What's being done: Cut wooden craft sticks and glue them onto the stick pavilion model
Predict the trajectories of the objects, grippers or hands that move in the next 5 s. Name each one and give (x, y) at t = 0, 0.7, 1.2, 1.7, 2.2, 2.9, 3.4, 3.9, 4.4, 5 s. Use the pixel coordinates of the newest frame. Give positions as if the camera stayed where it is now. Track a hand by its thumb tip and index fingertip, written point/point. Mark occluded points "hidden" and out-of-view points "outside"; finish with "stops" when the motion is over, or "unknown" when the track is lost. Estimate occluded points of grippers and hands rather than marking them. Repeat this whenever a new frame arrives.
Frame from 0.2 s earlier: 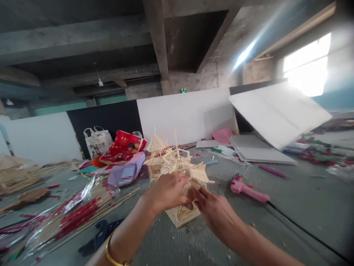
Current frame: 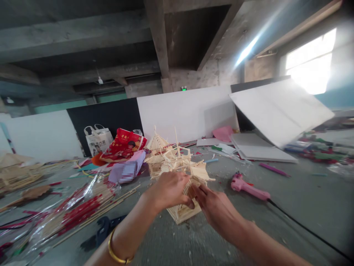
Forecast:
short wooden craft stick: hidden (144, 221) (144, 221) (155, 224) (170, 228) (194, 215) (195, 212) hidden hidden hidden
right hand: (199, 198)/(192, 195) (205, 228)/(203, 235) unknown

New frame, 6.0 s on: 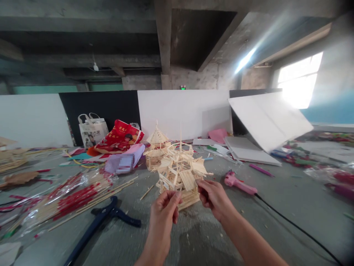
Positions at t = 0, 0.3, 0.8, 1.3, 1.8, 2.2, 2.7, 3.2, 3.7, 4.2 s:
short wooden craft stick: hidden hidden hidden hidden hidden (182, 219) (183, 220) (186, 224) (151, 223) (157, 229)
short wooden craft stick: (195, 180) (195, 180) (194, 180) (195, 180) (193, 208) (185, 217) (185, 221) (190, 219) (161, 218) (158, 223)
left hand: (181, 192)/(181, 199) (181, 192)/(181, 199) (181, 193)/(182, 201) (180, 193)/(181, 201) (193, 208)/(194, 218) (184, 213)/(185, 223) (186, 215)/(186, 225) (187, 216)/(187, 225) (154, 219)/(155, 226) (158, 222)/(159, 230)
right hand: (197, 180)/(201, 189) (196, 181)/(200, 189) (196, 181)/(199, 191) (197, 180)/(200, 191) (195, 217)/(199, 234) (186, 223)/(189, 241) (187, 227)/(182, 248) (193, 227)/(195, 246) (172, 227)/(172, 236) (158, 234)/(166, 250)

